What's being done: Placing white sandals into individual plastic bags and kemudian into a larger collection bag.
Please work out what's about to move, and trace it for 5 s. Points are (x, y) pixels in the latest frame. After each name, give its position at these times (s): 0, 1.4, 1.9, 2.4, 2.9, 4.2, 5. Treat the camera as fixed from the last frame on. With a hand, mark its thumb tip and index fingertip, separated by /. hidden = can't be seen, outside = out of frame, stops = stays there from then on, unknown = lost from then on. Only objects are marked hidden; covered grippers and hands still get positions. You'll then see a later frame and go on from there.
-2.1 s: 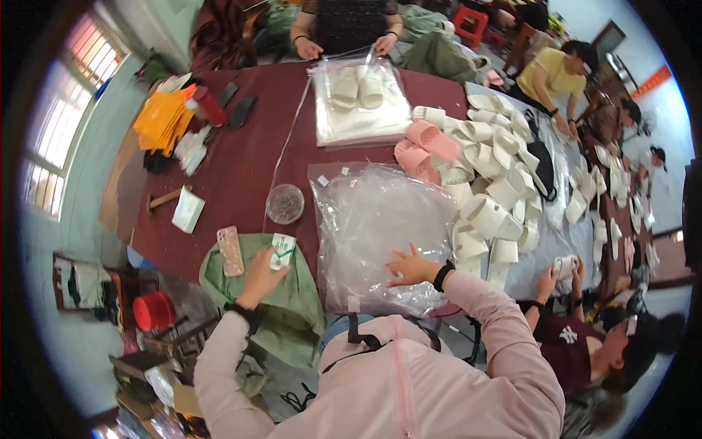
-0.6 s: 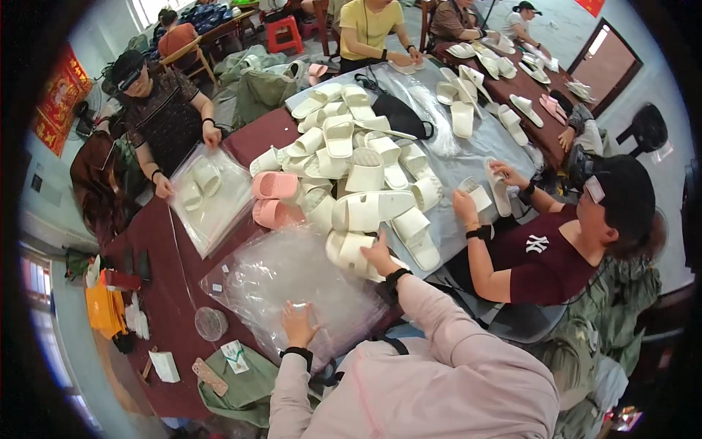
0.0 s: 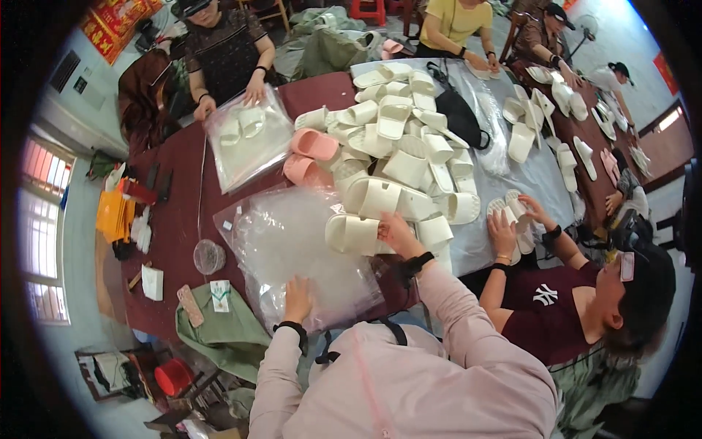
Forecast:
pair of white sandals: (361, 234) (327, 252) (360, 318) (370, 316) (373, 317) (374, 273) (308, 252)
left hand: (311, 295)/(304, 276) (316, 299)/(318, 287) (325, 277)/(328, 271) (332, 291)/(333, 273) (330, 279)/(338, 268) (337, 275)/(341, 253) (300, 289)/(276, 265)
right hand: (383, 212)/(383, 213) (346, 254)/(347, 246) (374, 307)/(367, 303) (383, 306)/(378, 304) (387, 309)/(382, 306) (360, 280)/(368, 277) (321, 251)/(330, 251)

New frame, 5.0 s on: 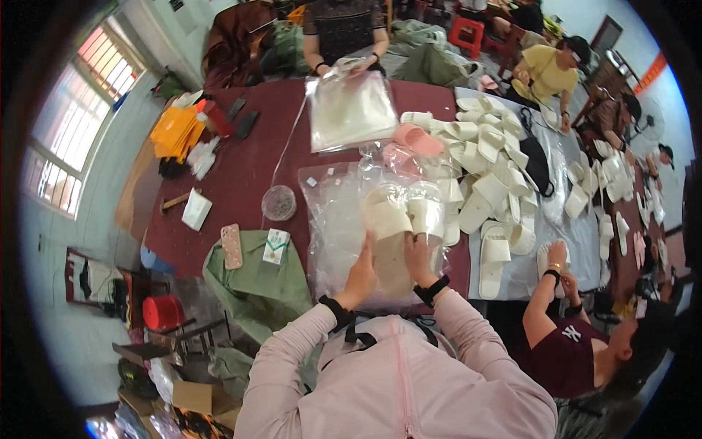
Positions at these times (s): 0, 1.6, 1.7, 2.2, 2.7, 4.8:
pair of white sandals: (404, 227) (265, 319) (275, 316) hidden hidden hidden
clear plastic bag: (401, 225) (267, 321) (277, 317) hidden hidden hidden
left hand: (375, 262)/(366, 230) (245, 318)/(246, 309) (254, 310)/(253, 300) (320, 322)/(306, 306) (328, 315)/(321, 310) (381, 272)/(386, 248)
right hand: (406, 233)/(410, 237) (382, 276)/(374, 257) (385, 276)/(378, 258) unknown

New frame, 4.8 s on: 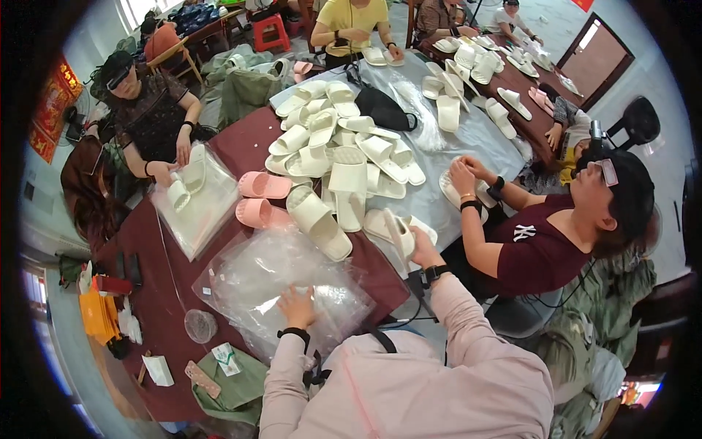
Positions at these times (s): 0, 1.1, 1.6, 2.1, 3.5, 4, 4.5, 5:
pair of white sandals: (398, 234) (356, 284) (379, 262) (384, 272) (370, 295) (373, 292) (366, 281) (360, 284)
left hand: (320, 310)/(309, 288) (336, 304)/(318, 278) (337, 305)/(318, 281) (330, 330)/(329, 308) (323, 300)/(325, 282) (323, 298)/(329, 280) (349, 294)/(330, 270) (333, 286)/(330, 271)
right hand: (408, 227)/(400, 226) (363, 261)/(367, 257) (401, 272)/(397, 262) (385, 264)/(398, 262) (372, 268)/(379, 278) (371, 273)/(383, 280) (368, 265)/(368, 276) (369, 269)/(359, 277)

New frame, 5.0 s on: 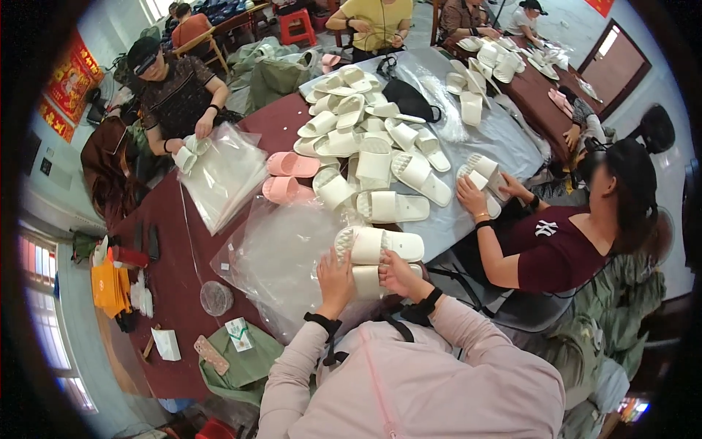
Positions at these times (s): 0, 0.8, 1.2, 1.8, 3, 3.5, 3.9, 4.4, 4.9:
pair of white sandals: (378, 259) (365, 241) (354, 230) (347, 236) (243, 407) (267, 422) (276, 394) (287, 380) (281, 380)
clear plastic bag: (298, 261) (314, 253) (338, 229) (347, 233) (244, 409) (270, 425) (281, 395) (288, 381) (281, 381)
left hand: (349, 266)/(347, 252) (358, 271)/(363, 254) (346, 273)/(337, 250) (328, 280)/(311, 263) (211, 432)/(194, 415) outside (266, 407)/(267, 405) (275, 387)/(278, 387) (299, 376)/(282, 374)
right hand: (385, 251)/(375, 260) (381, 242)/(367, 251) (368, 237)/(355, 236) (363, 236)/(345, 234) (313, 297)/(309, 318) (319, 295)/(315, 287) (325, 295)/(321, 286) (328, 299)/(324, 290) (327, 305)/(323, 296)

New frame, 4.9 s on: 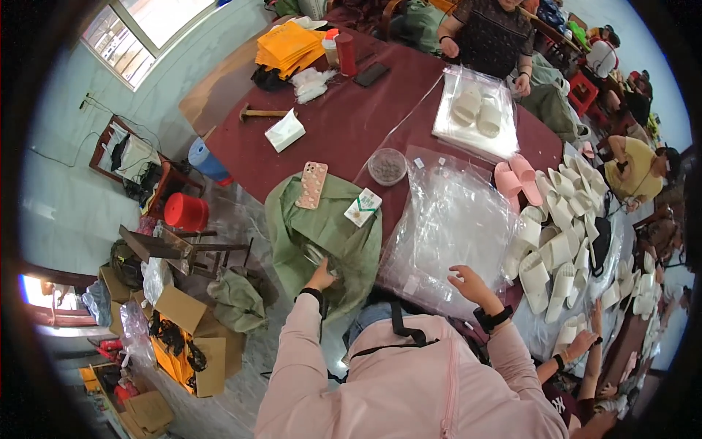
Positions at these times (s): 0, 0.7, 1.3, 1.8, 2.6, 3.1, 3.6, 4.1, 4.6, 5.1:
large green sack: (324, 239) (329, 238) (331, 240) (326, 246) (329, 245) (347, 231) stops
left hand: (336, 276)/(326, 257) (355, 273)/(349, 269) (365, 277)/(357, 272) (355, 308)/(341, 307) (313, 303)/(303, 310) (344, 246)/(335, 232) (371, 212)/(369, 196) (427, 273)/(442, 264) (425, 279)/(439, 269) (425, 280)/(438, 267)
right hand: (449, 278)/(450, 269) (448, 287)/(450, 269) (447, 291)/(449, 272) (444, 291)/(445, 273) (447, 288)/(448, 272) (443, 288)/(446, 272) (441, 284)/(443, 273) (441, 288)/(443, 274) (485, 278)/(490, 271) (527, 271)/(530, 282)

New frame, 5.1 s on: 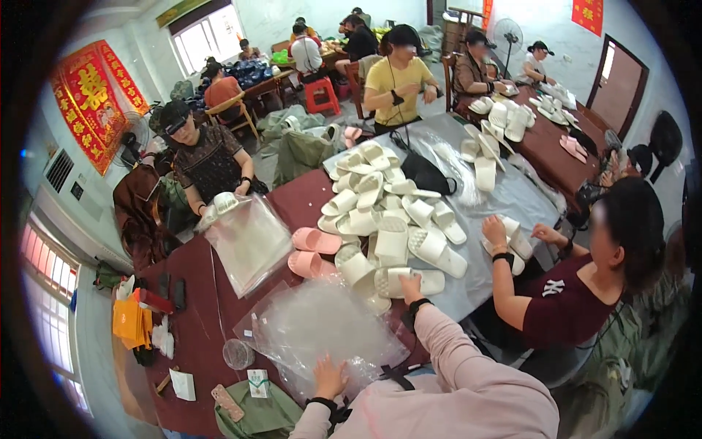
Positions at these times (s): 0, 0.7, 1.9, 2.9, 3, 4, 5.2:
pair of white sandals: (408, 282) (423, 282) (392, 347) (392, 353) (392, 353) (397, 333) (386, 341)
clear plastic bag: (321, 333) (321, 333) (312, 327) (307, 325) (307, 325) (302, 333) (300, 333)
left hand: (348, 377)/(344, 361) (349, 375)/(342, 361) (346, 359)/(343, 343) (338, 363)/(340, 348) (339, 362)/(340, 347) (359, 347)/(349, 333) (342, 351)/(338, 335)
right hand: (397, 276)/(413, 272) (422, 268)/(426, 259) (387, 336)/(392, 337) (385, 342)/(393, 343) (385, 341)/(393, 343) (388, 320)/(392, 328) (379, 331)/(384, 332)

